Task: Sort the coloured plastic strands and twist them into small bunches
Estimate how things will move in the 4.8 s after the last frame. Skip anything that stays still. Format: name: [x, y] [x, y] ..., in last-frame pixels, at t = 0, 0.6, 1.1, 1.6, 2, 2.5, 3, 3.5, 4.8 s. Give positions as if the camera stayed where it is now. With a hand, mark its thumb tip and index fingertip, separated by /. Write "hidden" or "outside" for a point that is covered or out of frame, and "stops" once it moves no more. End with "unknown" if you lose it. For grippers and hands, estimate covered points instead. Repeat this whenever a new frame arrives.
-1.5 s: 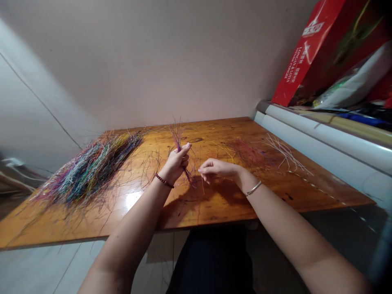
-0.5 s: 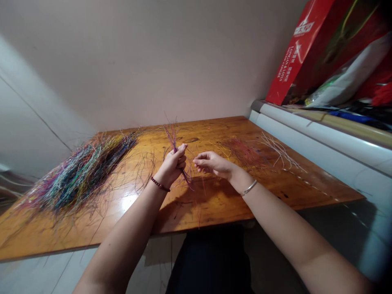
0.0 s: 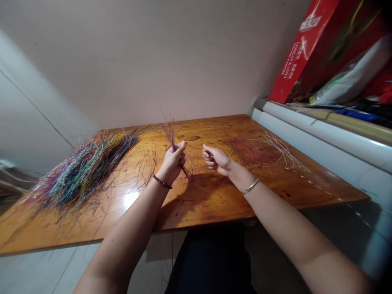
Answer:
small bunch of purple and red plastic strands: [176, 152] [175, 152] [174, 152] [169, 150] [166, 151] [164, 151] [164, 151] stops
left hand: [187, 143]/[184, 149] [185, 142]/[182, 148] [184, 142]/[181, 146] [180, 140]/[178, 143] [174, 138]/[172, 144] [170, 137]/[170, 142] [171, 138]/[171, 143] [176, 139]/[175, 144] [174, 139]/[173, 146]
right hand: [203, 146]/[208, 157] [206, 143]/[218, 149] [210, 141]/[222, 147] [203, 151]/[213, 159] [201, 160]/[204, 171] [199, 161]/[194, 167] [197, 165]/[194, 167] [200, 175]/[193, 176] [204, 180]/[202, 178]

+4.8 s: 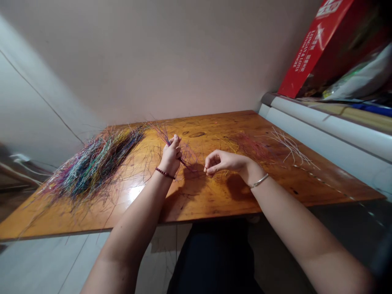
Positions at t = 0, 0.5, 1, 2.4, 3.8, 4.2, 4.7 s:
small bunch of purple and red plastic strands: [171, 148] [174, 146] [181, 148] [182, 151] [192, 151] stops
left hand: [179, 134]/[178, 141] [181, 133]/[181, 139] [195, 139]/[193, 144] [191, 137]/[193, 140] [198, 141]/[196, 148] stops
right hand: [209, 175]/[207, 172] [223, 188]/[205, 185] [202, 154]/[197, 157] unknown

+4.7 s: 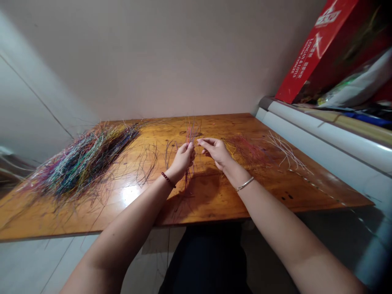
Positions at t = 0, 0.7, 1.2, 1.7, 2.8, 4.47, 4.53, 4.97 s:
small bunch of purple and red plastic strands: [189, 151] [191, 152] [190, 153] [187, 152] [187, 153] [133, 204] [139, 209] [139, 226]
left hand: [196, 142]/[192, 152] [198, 143]/[195, 149] [199, 144]/[197, 149] [195, 143]/[193, 148] [190, 139]/[189, 143] [135, 202]/[141, 208] [138, 206]/[143, 213] [134, 235]/[144, 244]
right hand: [199, 141]/[198, 142] [202, 138]/[202, 140] [197, 141]/[197, 143] [223, 126]/[221, 127] [218, 130]/[216, 133] unknown

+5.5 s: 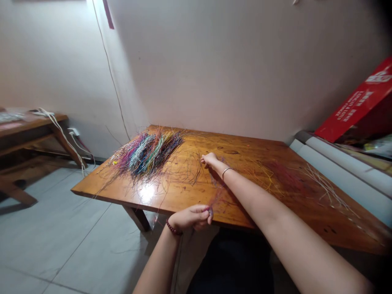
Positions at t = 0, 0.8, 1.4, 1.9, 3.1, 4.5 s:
small bunch of purple and red plastic strands: [208, 211] [240, 172] [236, 169] [236, 171] [238, 172] [229, 167]
left hand: [210, 215]/[210, 223] [246, 164]/[243, 169] [247, 166]/[241, 169] [245, 164]/[243, 167] [248, 169]/[245, 170] [235, 160]/[233, 160]
right hand: [201, 153]/[200, 156] [253, 158]/[250, 158] [245, 162]/[241, 162] [251, 158]/[246, 157] [249, 159]/[250, 158] [259, 157]/[258, 155]

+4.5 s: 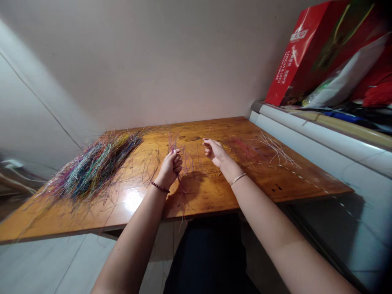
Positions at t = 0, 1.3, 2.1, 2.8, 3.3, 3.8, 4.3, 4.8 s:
left hand: [179, 151]/[179, 152] [187, 154]/[190, 153] [189, 155]/[189, 157] [188, 156]/[190, 158] [188, 167]/[191, 166] [187, 158]/[189, 157] stops
right hand: [206, 141]/[205, 140] [190, 148]/[189, 147] [188, 150]/[188, 151] [171, 137]/[174, 139] [140, 166]/[141, 165] [154, 130]/[153, 139] [190, 148]/[189, 149] [190, 147]/[190, 149]

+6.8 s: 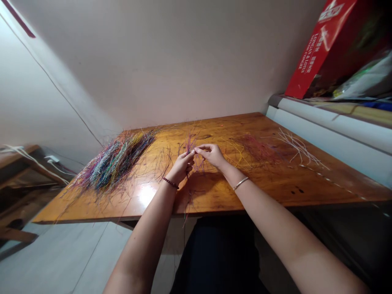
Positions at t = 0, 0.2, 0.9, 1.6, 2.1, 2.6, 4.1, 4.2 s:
left hand: [196, 152]/[195, 156] [196, 152]/[198, 155] [196, 151]/[197, 154] [188, 149]/[190, 151] [189, 149]/[192, 152] [197, 152]/[200, 154] stops
right hand: [195, 149]/[194, 150] [197, 147]/[197, 149] [196, 148]/[196, 150] [207, 147]/[206, 150] [197, 153]/[197, 154] [197, 147]/[196, 149] [207, 141]/[204, 143] [208, 141]/[205, 143]

